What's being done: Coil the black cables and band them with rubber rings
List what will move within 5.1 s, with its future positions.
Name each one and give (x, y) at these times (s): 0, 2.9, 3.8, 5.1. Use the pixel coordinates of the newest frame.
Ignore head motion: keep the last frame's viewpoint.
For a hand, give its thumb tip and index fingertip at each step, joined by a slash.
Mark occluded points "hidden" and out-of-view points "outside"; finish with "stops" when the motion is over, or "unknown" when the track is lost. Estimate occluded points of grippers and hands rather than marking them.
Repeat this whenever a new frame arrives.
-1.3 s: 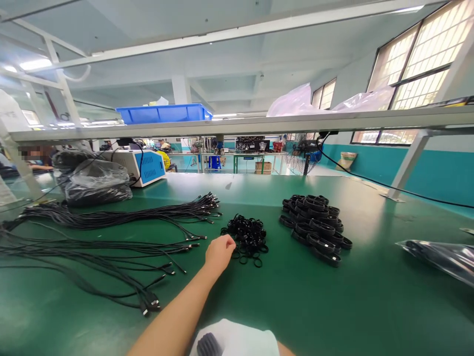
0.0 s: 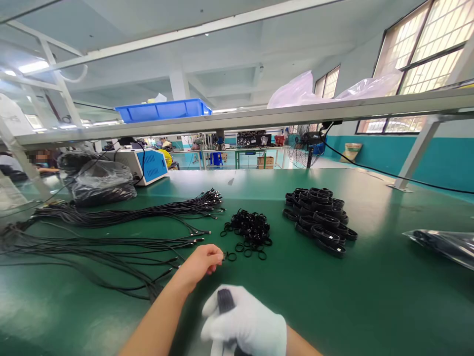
black cable: (226, 305) (230, 305) (235, 294) (222, 305)
left hand: (226, 255)/(223, 260) (215, 333)/(227, 350) (222, 299)/(223, 280) (216, 284)/(213, 301)
right hand: (214, 332)/(212, 310) (232, 343)/(220, 306) (234, 322)/(216, 283) (223, 314)/(211, 296)

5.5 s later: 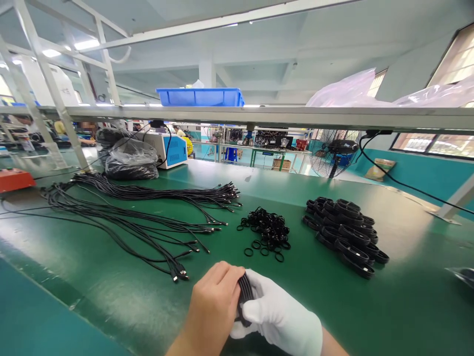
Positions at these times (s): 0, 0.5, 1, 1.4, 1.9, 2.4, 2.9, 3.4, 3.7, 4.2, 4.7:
black cable: (244, 295) (242, 288) (243, 283) (243, 284) (244, 279) (233, 291) (235, 302) (235, 303) (237, 292) (238, 293) (242, 284)
left hand: (232, 281)/(249, 274) (230, 277)/(243, 276) (230, 272)/(243, 263) (230, 272)/(244, 271) (227, 269)/(234, 264) (229, 270)/(241, 270) (230, 278)/(248, 281) (227, 278)/(248, 282) (227, 276)/(242, 267) (234, 281)/(238, 265) (226, 269)/(232, 255)
right hand: (244, 317)/(229, 283) (238, 328)/(228, 282) (240, 309)/(232, 276) (238, 318)/(229, 275) (240, 308)/(235, 272) (249, 275)/(244, 278) (249, 319)/(252, 311) (248, 304)/(254, 301) (238, 293)/(233, 286) (243, 287)/(228, 292) (241, 306)/(235, 273)

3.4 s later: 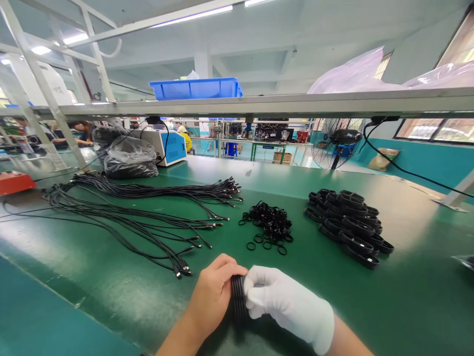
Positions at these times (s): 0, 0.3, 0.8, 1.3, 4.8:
black cable: (238, 299) (240, 287) (240, 289) (244, 279) hidden
left hand: (229, 274)/(251, 277) (229, 271)/(244, 263) (235, 277)/(240, 261) (228, 266)/(233, 251) (183, 264)/(181, 274)
right hand: (250, 299)/(257, 296) (241, 289)/(235, 281) (245, 283)/(231, 288) (244, 301)/(237, 268) unknown

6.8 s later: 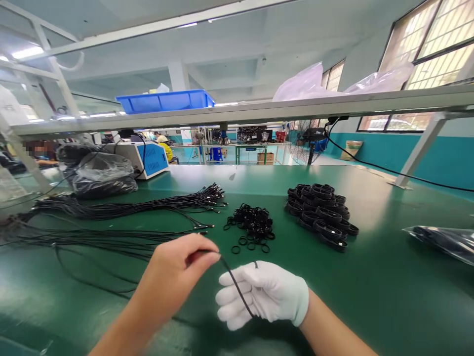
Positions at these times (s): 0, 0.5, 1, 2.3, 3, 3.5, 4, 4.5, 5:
black cable: (237, 287) (255, 285) (245, 306) (243, 300) (232, 329) (234, 294) (225, 328) (228, 325) (235, 325)
right hand: (245, 273)/(223, 281) (258, 260)/(244, 267) (239, 284)/(223, 289) (243, 305)/(222, 305) (225, 338)/(208, 345) (232, 273)/(224, 268) (212, 315)/(204, 321) (214, 311)/(202, 331) (231, 332)/(213, 353)

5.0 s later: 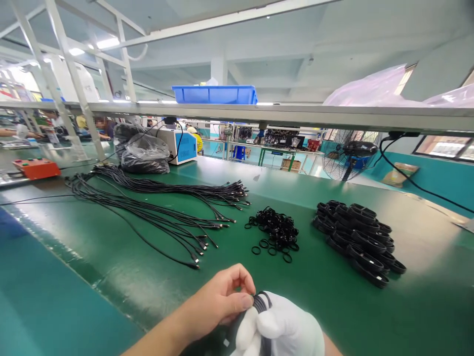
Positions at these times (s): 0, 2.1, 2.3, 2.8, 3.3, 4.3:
black cable: (262, 318) (256, 327) (259, 320) (258, 298) (256, 294) (251, 299)
left hand: (255, 302)/(249, 294) (245, 307)/(267, 315) (249, 299)/(267, 313) (248, 288)/(257, 280) (244, 291)/(250, 285) (238, 286)/(250, 284)
right hand: (259, 323)/(237, 335) (276, 307)/(253, 278) (253, 334)/(240, 272) (249, 342)/(236, 322) (243, 331)/(236, 322) (241, 326)/(238, 324)

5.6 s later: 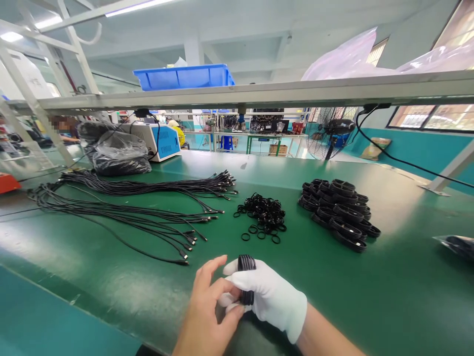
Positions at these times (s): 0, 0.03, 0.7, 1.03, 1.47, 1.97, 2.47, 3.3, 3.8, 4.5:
black cable: (247, 278) (247, 278) (242, 285) (244, 281) (251, 267) (251, 256) (243, 264) (245, 270) (254, 286) (254, 273)
black rubber ring: (245, 236) (245, 236) (245, 236) (245, 236) (242, 248) (237, 269) (235, 271) (232, 276) (244, 310) hidden
left hand: (233, 299)/(237, 298) (235, 304)/(239, 301) (223, 281)/(228, 279) (225, 264)/(234, 263) (245, 234)/(243, 235) (239, 262)/(234, 276) unknown
right hand: (231, 282)/(228, 275) (231, 281)/(228, 273) (229, 308)/(222, 296) (231, 302)/(226, 288) (238, 275)/(234, 260) (243, 267)/(246, 258) (238, 280)/(235, 260) (237, 299)/(233, 275) (255, 337)/(238, 278) (248, 305)/(230, 265)

